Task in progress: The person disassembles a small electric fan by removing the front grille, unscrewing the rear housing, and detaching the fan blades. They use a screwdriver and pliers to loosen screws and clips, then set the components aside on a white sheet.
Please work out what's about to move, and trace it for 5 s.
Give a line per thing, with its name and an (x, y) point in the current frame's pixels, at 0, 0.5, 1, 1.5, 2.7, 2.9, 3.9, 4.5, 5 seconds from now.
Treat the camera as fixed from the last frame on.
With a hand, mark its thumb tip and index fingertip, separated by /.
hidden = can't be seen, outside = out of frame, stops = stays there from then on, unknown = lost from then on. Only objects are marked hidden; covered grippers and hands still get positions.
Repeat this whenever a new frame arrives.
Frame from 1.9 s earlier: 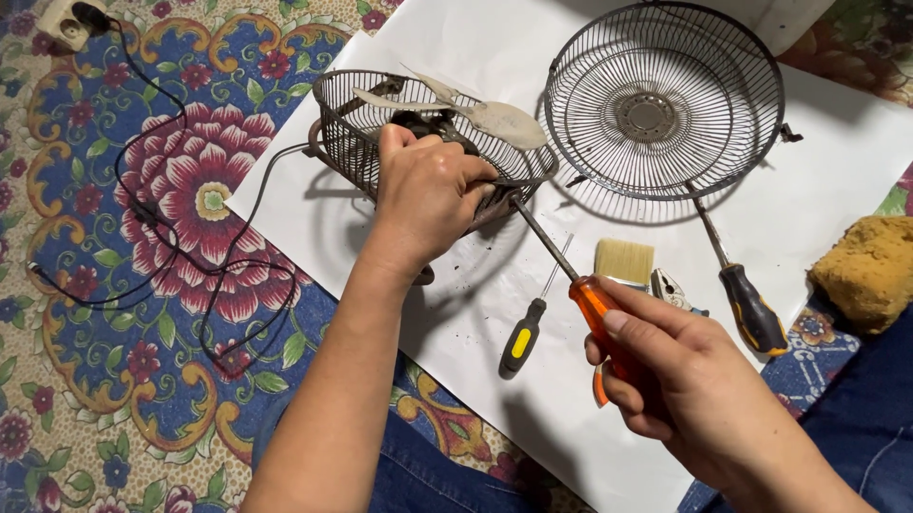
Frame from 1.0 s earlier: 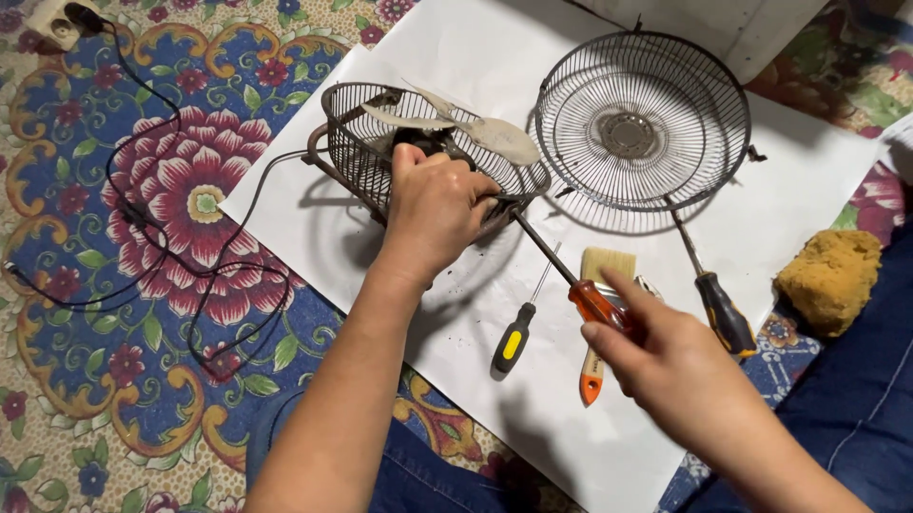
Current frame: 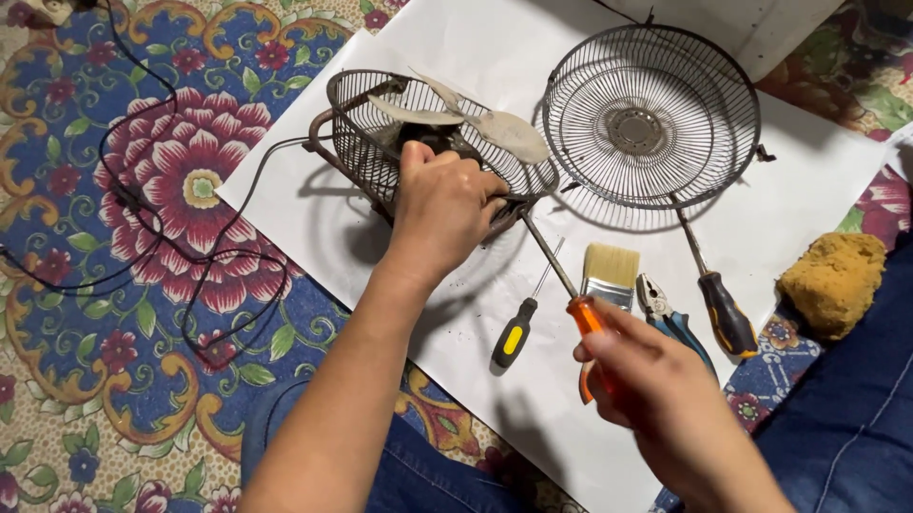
orange-handled screwdriver: (582, 308) (582, 309) (591, 308) (585, 312) (579, 310) (583, 313) (570, 321) stops
right hand: (618, 329)/(597, 320) (604, 339)/(589, 324) (638, 326)/(590, 330) (613, 344)/(596, 323) (592, 358)/(601, 314) (628, 342)/(587, 335) (604, 362)/(588, 325) (606, 361)/(592, 335) (580, 380)/(589, 329)

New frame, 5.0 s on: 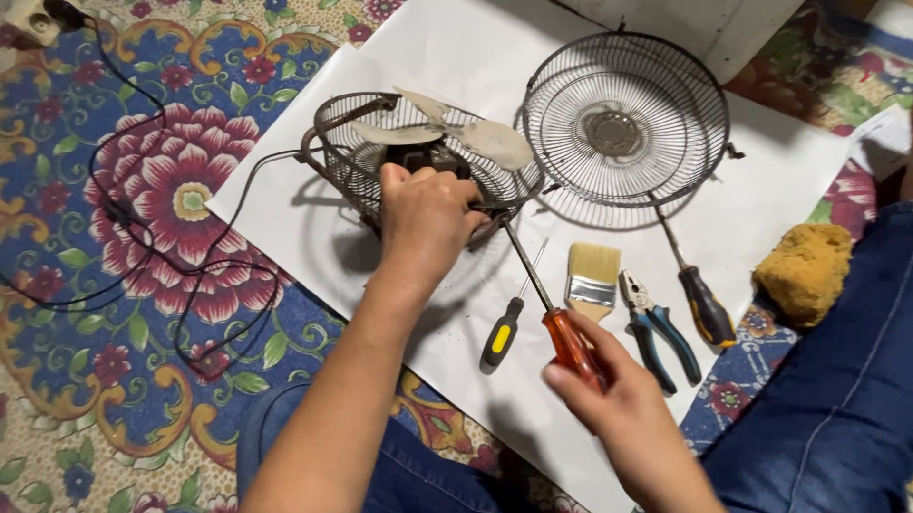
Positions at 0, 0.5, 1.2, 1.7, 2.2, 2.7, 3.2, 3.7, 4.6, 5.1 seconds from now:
orange-handled screwdriver: (556, 318) (561, 309) (559, 314) (563, 316) (562, 314) (560, 317) (559, 313) (560, 318) (556, 320) (511, 282)
right hand: (563, 370)/(570, 321) (568, 358)/(579, 312) (577, 357)/(571, 323) (568, 361)/(569, 318) (570, 356)/(571, 320) (577, 347)/(568, 325) (588, 342)/(566, 339) (590, 351)/(560, 339) (543, 353)/(567, 309) (491, 248)/(488, 268)

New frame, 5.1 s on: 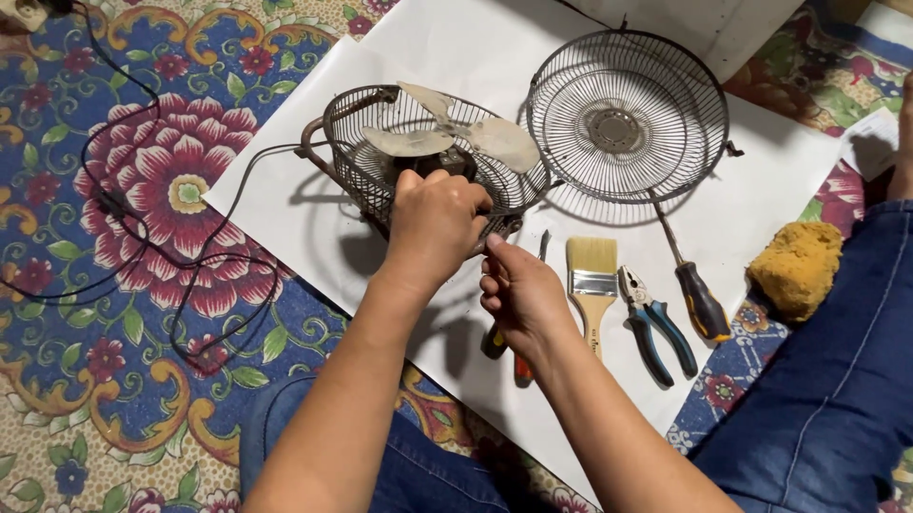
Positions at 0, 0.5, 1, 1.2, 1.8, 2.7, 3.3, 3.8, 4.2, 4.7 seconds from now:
small electric fan with blades, rear grille and stand: (428, 161) (428, 161) (430, 162) (432, 159) (441, 165) (442, 165) (443, 179) (436, 200) stops
orange-handled screwdriver: (536, 289) (536, 289) (536, 289) (536, 289) (536, 289) (536, 289) (536, 289) (536, 289) (514, 326) (497, 345)
left hand: (485, 216)/(484, 212) (484, 216)/(483, 218) (479, 226)/(474, 229) (480, 230)/(474, 228) (484, 229)/(484, 229) (480, 237)/(479, 228) (473, 260)/(466, 243) (470, 272)/(471, 264) (374, 224)/(363, 222) (328, 155)/(319, 165)
right hand: (499, 239)/(495, 260) (495, 232)/(494, 249) (498, 241)/(499, 258) (493, 246)/(496, 264) (486, 253)/(480, 271) (509, 243)/(506, 248) (504, 269)/(503, 264) (506, 290)/(506, 284) (534, 309)/(530, 306) (538, 328)/(555, 314)

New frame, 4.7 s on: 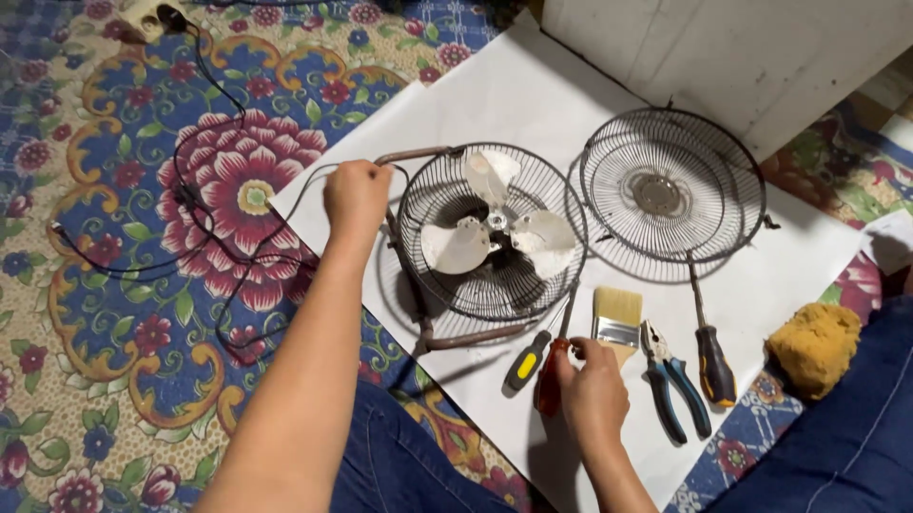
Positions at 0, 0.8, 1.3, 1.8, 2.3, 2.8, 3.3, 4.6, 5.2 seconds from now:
small electric fan with blades, rear grille and stand: (485, 234) (493, 225) (496, 232) (475, 178) (498, 156) (534, 211) (529, 278) (498, 266) (499, 262)
orange-handled screwdriver: (559, 346) (587, 322) (629, 322) (697, 386) (711, 381) (775, 408) (784, 358) (666, 476) (615, 453)
left hand: (392, 172)/(381, 179) (441, 149)/(420, 134) (431, 172)/(424, 171) (447, 105)/(438, 85) (470, 97)/(475, 85) (508, 234)/(511, 211) (527, 346)/(528, 337) (480, 307)/(476, 304) (496, 316)/(485, 315)
right hand: (559, 356)/(575, 346) (601, 361)/(582, 360) (619, 364)/(612, 373) (644, 379)/(637, 385) (644, 380)/(633, 379) (646, 383)/(641, 363) (605, 319)/(607, 319) (633, 476)/(614, 455) (619, 481)/(601, 461)

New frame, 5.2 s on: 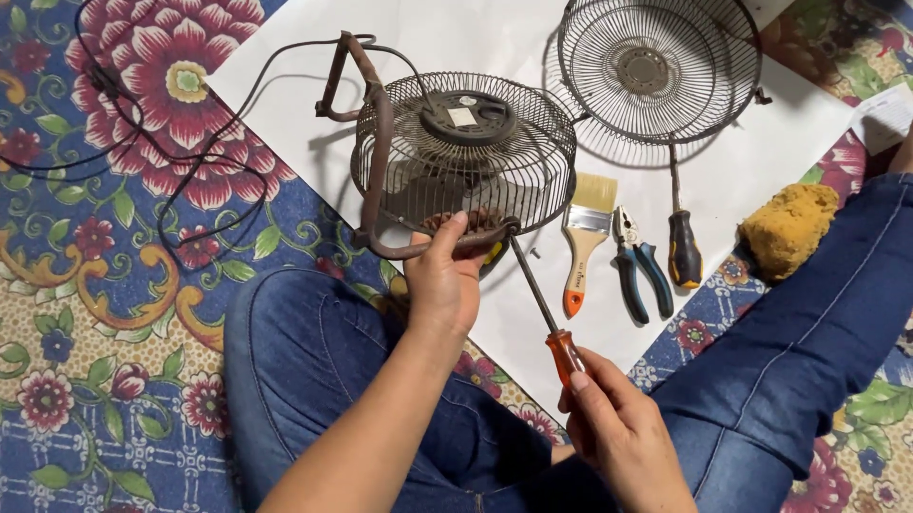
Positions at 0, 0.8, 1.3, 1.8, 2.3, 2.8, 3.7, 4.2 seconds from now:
orange-handled screwdriver: (559, 341) (563, 337) (564, 326) (559, 333) (554, 327) (559, 330) (553, 326) (563, 318)
left hand: (458, 218)/(448, 217) (454, 216)/(458, 217) (442, 216)/(456, 214) (448, 216)/(452, 212) (442, 217)/(459, 217) (445, 220)/(456, 216) (445, 216)/(457, 213) (441, 212)/(458, 212)
right hand: (577, 372)/(561, 355) (584, 370)/(566, 351) (600, 346)/(549, 340) (555, 364)/(571, 330) (597, 348)/(529, 340) (563, 358)/(573, 333) (561, 366)/(573, 333) (594, 351)/(554, 336)

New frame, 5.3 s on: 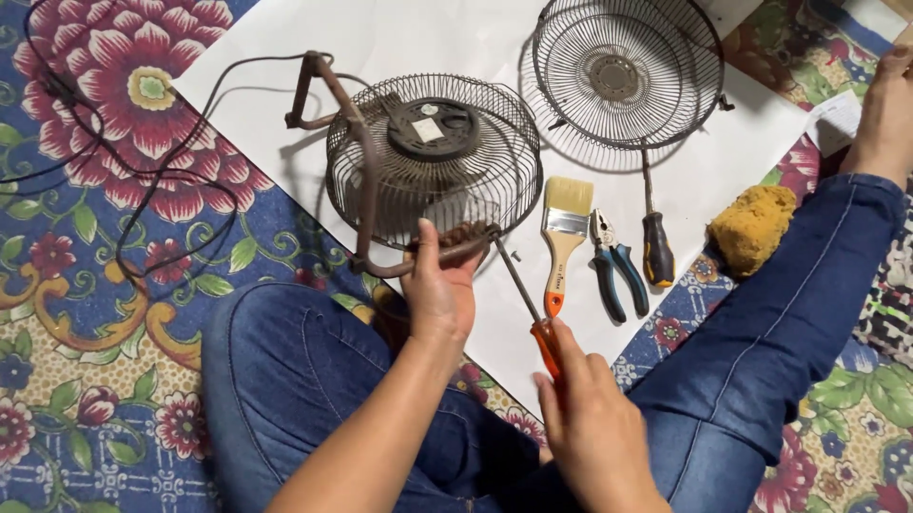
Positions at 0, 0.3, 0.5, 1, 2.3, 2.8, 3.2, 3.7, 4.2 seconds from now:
right hand: (556, 371)/(570, 339) (601, 365)/(540, 354) (589, 367)/(546, 355) (587, 344)/(535, 346) (573, 354)/(567, 316) (572, 354)/(530, 339) (563, 365)/(573, 330) (580, 353)/(527, 349) (584, 349)/(569, 339)

